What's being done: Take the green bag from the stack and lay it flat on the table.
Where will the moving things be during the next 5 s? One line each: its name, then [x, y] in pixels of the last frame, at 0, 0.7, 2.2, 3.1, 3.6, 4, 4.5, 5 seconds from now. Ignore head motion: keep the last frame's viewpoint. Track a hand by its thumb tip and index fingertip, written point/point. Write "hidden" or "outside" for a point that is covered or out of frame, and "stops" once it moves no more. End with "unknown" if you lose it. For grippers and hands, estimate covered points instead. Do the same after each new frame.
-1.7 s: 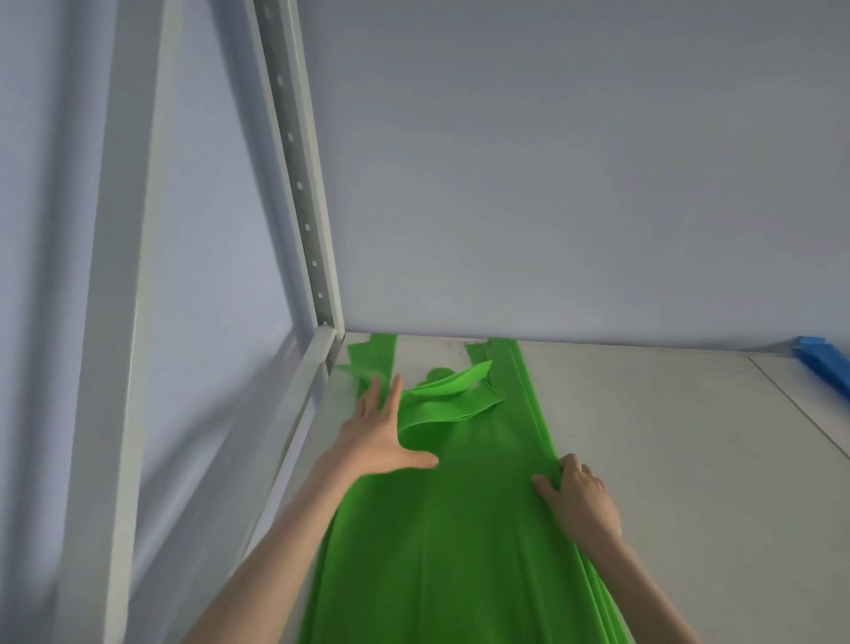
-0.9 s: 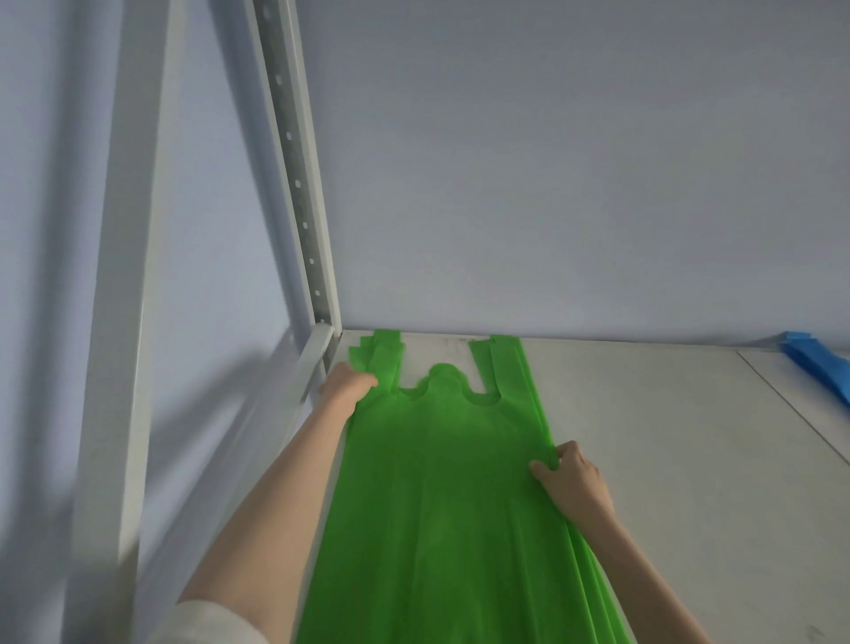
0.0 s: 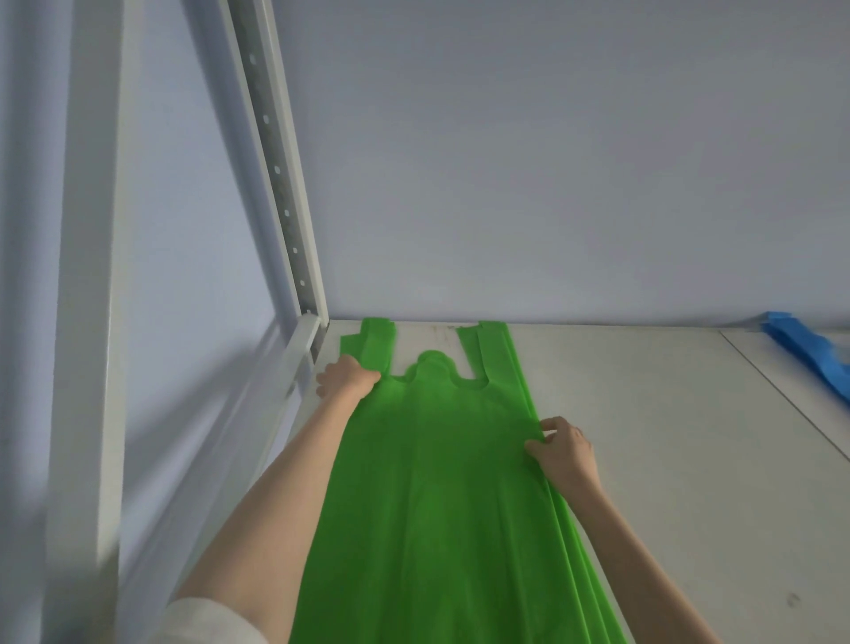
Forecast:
green bag stack: [438, 489] [442, 484] [441, 478] [445, 481] [441, 484] [437, 496] [424, 500] [676, 376]
left hand: [376, 373]/[358, 377] [358, 372]/[316, 377] [357, 397]/[340, 379] [355, 364]/[358, 339] [345, 419]/[327, 399] [342, 431]/[333, 444] [330, 464]/[311, 438] [468, 428]/[448, 401]
right hand: [530, 442]/[544, 423] [530, 438]/[540, 421] [536, 432]/[541, 422] [527, 432]/[538, 415] [529, 430]/[539, 414] [534, 435]/[541, 420] [532, 439]/[530, 414] [610, 413]/[587, 401]

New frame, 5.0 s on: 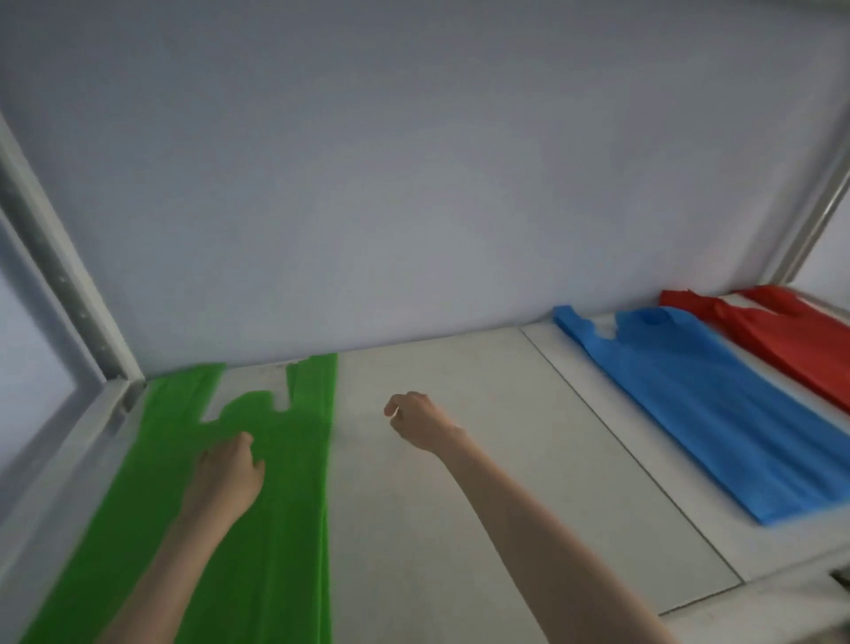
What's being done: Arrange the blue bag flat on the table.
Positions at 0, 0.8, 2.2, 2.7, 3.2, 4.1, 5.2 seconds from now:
blue bag stack: [711, 405] [711, 405] [691, 388] [691, 388] [696, 384] [692, 395] [693, 410]
left hand: [259, 461]/[244, 439] [642, 396]/[623, 389] [690, 406]/[659, 384] [675, 401]/[647, 382] [676, 403]/[647, 384] [633, 379]/[609, 385] [615, 380]/[582, 373]
right hand: [401, 417]/[388, 410] [688, 343]/[673, 347] [672, 323]/[665, 311] [660, 317]/[661, 328] [671, 303]/[667, 292] [690, 340]/[698, 347] [708, 361]/[705, 356]

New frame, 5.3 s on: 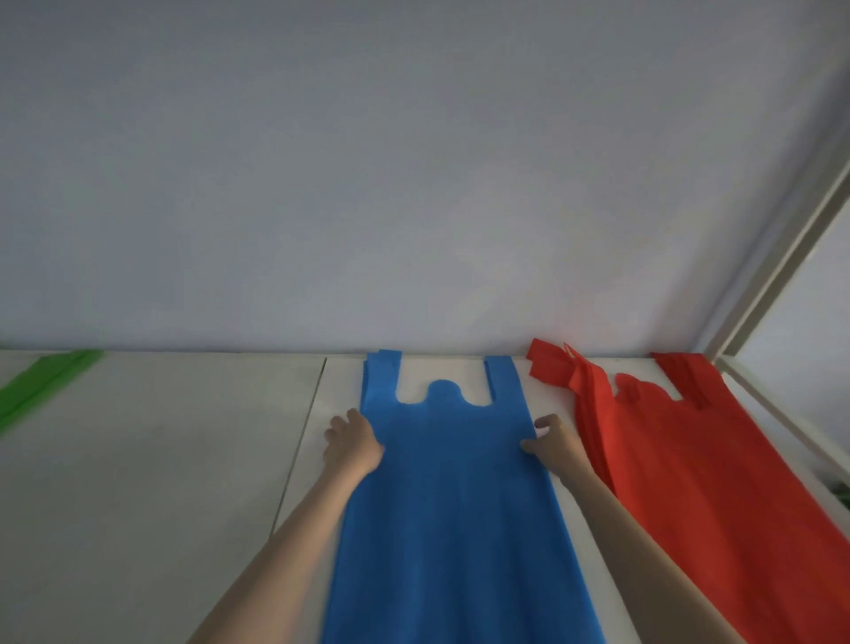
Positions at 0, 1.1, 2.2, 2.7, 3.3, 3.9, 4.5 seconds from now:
blue bag stack: [454, 511] [448, 547] [454, 563] [459, 560] [461, 557] [458, 553] [461, 535]
left hand: [374, 441]/[346, 416] [385, 432]/[350, 407] outside outside outside outside outside
right hand: [523, 444]/[536, 429] [554, 564]/[569, 532] [567, 563]/[570, 537] [551, 504]/[563, 502] [545, 488]/[551, 492] [549, 487]/[554, 494] [535, 499]/[553, 479]

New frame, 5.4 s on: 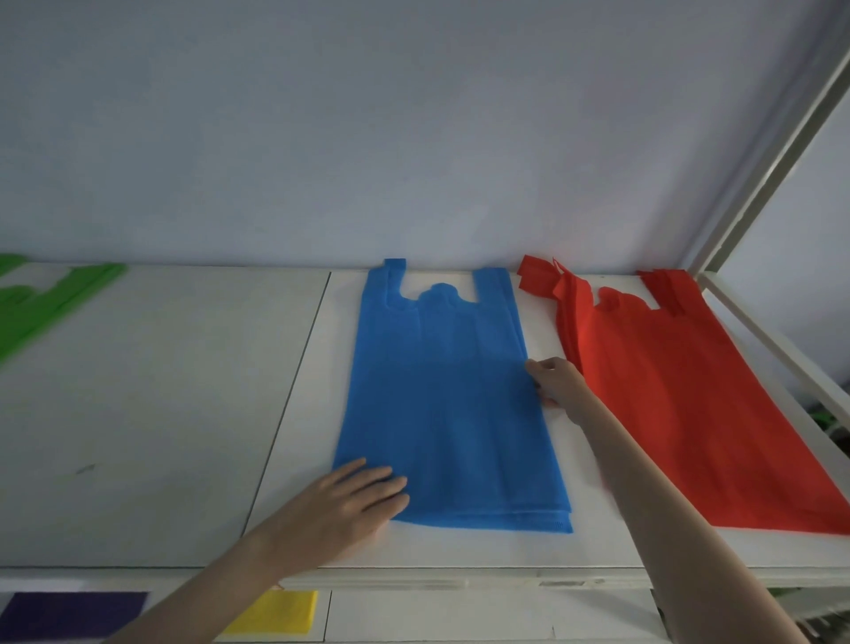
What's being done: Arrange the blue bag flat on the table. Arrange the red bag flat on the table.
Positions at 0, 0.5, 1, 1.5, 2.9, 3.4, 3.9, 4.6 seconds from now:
blue bag stack: [448, 401] [447, 401] [437, 414] [424, 397] stops
red bag stack: [684, 402] [684, 402] [684, 402] [684, 402] [651, 386] [647, 381] [649, 391] [648, 406]
left hand: [387, 496]/[401, 496] [380, 518]/[409, 493] [387, 538]/[395, 530] [513, 382]/[517, 370] [560, 388]/[554, 375] [567, 378]/[551, 372] [579, 291]/[547, 303] [556, 303]/[520, 313]
right hand: [527, 362]/[533, 383] [517, 383]/[530, 370] [515, 388]/[519, 392] [603, 346]/[592, 335] [678, 315]/[673, 321] [674, 311]/[666, 316] [703, 340]/[698, 339] [728, 375]/[726, 359]

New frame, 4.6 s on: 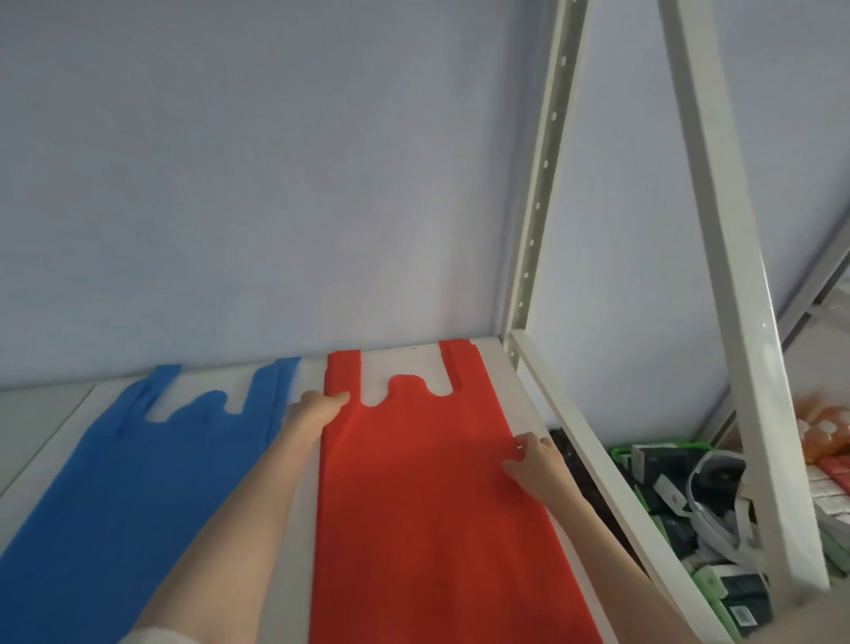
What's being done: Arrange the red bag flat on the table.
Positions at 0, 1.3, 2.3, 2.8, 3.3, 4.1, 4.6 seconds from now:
red bag stack: [428, 507] [432, 539] [432, 531] [430, 533] [434, 522] stops
left hand: [346, 390]/[321, 403] [338, 469]/[304, 452] outside outside outside outside [341, 626]/[312, 576]
right hand: [506, 457]/[516, 433] [520, 511]/[533, 488] [505, 443]/[514, 454] [506, 446]/[513, 456] [510, 444]/[515, 447] [517, 459]/[514, 456] [514, 458]/[521, 448]

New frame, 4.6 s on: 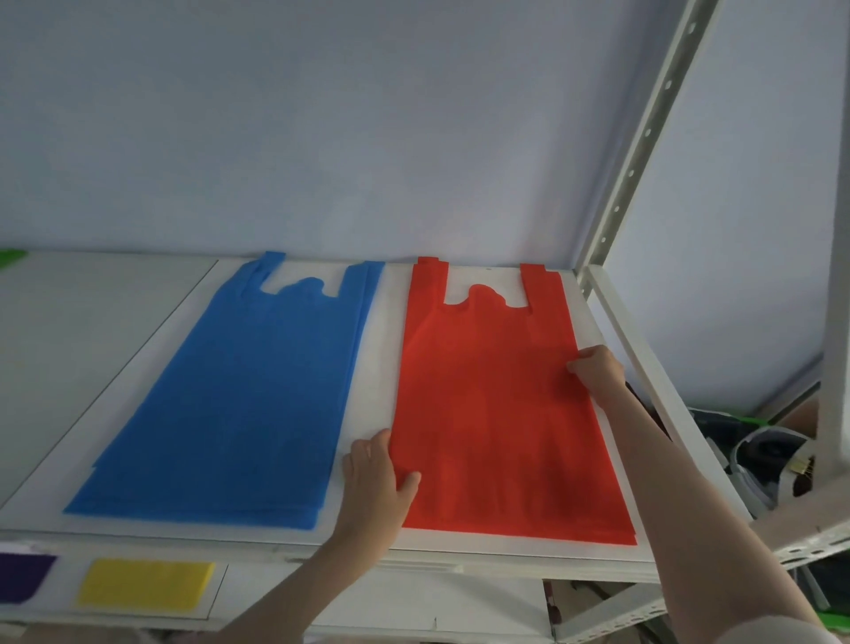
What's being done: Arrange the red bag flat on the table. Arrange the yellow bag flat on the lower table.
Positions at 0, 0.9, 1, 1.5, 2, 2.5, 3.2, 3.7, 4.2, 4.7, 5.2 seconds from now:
yellow bag stack: [145, 584] [145, 584] [145, 584] [145, 584] [145, 584] [145, 584] [182, 531] [191, 520] [194, 513] stops
left hand: [417, 454]/[395, 419] [243, 490]/[256, 452] [183, 544]/[188, 511] outside outside [65, 581]/[78, 552] [108, 563]/[90, 572] [119, 550]/[122, 543] [120, 542]/[117, 534] [119, 555]/[119, 535] [123, 548]/[116, 536]
right hand: [576, 368]/[582, 364] [499, 398]/[504, 374] [460, 424]/[467, 396] [299, 564]/[302, 555] outside [179, 556]/[196, 530] [238, 488]/[246, 491] [239, 462]/[256, 460] [245, 449]/[257, 442] [249, 439]/[257, 432] [264, 441]/[264, 442]

